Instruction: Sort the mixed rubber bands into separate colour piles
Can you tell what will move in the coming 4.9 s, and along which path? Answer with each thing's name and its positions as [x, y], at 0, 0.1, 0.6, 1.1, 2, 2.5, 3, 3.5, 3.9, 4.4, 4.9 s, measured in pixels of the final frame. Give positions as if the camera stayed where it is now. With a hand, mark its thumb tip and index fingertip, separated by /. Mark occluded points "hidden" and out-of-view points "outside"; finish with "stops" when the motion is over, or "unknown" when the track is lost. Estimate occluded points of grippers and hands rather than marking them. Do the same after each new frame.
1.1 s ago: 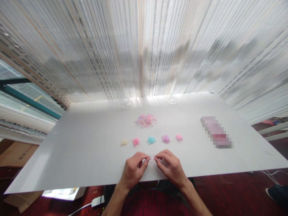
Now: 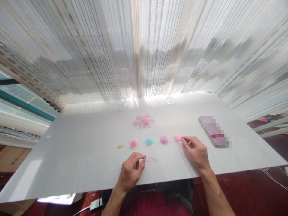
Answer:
right hand: [182, 138]/[182, 139] [182, 138]/[181, 139] [182, 138]/[180, 139] [181, 139]/[180, 140] [156, 159]/[152, 158] [155, 159]/[152, 156] [152, 158]/[149, 157] [153, 160]/[150, 158] stops

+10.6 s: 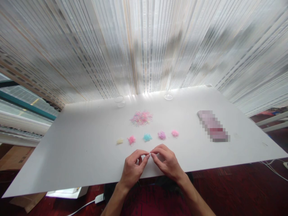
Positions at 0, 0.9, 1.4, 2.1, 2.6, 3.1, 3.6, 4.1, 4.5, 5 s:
blue rubber band: [149, 154] [145, 137] hidden hidden hidden hidden hidden hidden hidden hidden
blue rubber band: hidden hidden hidden hidden hidden hidden hidden hidden [148, 152] [146, 137]
left hand: [149, 155]/[150, 156] [143, 139]/[144, 138] [141, 144]/[142, 140] [139, 156]/[140, 157] [145, 154]/[147, 155] [146, 154]/[148, 153] [146, 154]/[148, 153] [145, 154]/[147, 153] [145, 154]/[148, 154] [143, 139]/[144, 138]

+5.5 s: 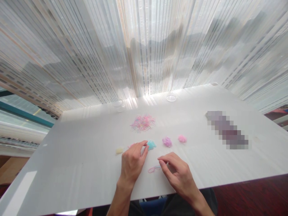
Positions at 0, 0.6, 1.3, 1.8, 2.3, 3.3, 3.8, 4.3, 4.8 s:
light pink rubber band: hidden hidden hidden hidden hidden [152, 168] [179, 147] [183, 139] [182, 138]
left hand: [146, 145]/[147, 142] [148, 170]/[149, 166] [145, 167]/[147, 170] [145, 169]/[148, 170] [146, 169]/[149, 168] stops
right hand: [161, 161]/[158, 162] [160, 163]/[155, 162] [153, 171]/[151, 166] [153, 171]/[151, 169] [157, 166]/[153, 165] [156, 167]/[154, 169] [180, 148]/[181, 149] [184, 139]/[186, 140] [185, 142]/[182, 137]

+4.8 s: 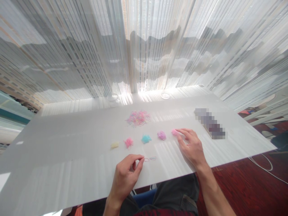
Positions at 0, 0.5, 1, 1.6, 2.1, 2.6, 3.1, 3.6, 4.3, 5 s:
right hand: [178, 134]/[175, 131] [182, 135]/[178, 132] [151, 159]/[148, 156] [156, 157]/[154, 159] [155, 155]/[150, 155] [152, 157]/[148, 158] [148, 157]/[145, 156] [150, 156]/[147, 158] stops

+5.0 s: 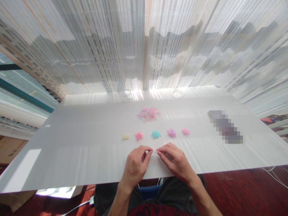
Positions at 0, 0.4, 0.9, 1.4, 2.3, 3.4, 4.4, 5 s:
bright pink rubber band: hidden [153, 150] [149, 146] [138, 135] hidden hidden hidden hidden
left hand: [150, 152]/[152, 152] [151, 152]/[153, 152] [146, 148]/[147, 148] [137, 137]/[137, 137] [151, 151]/[153, 150] [153, 155]/[155, 152] [152, 155]/[154, 156] [151, 155]/[154, 156]

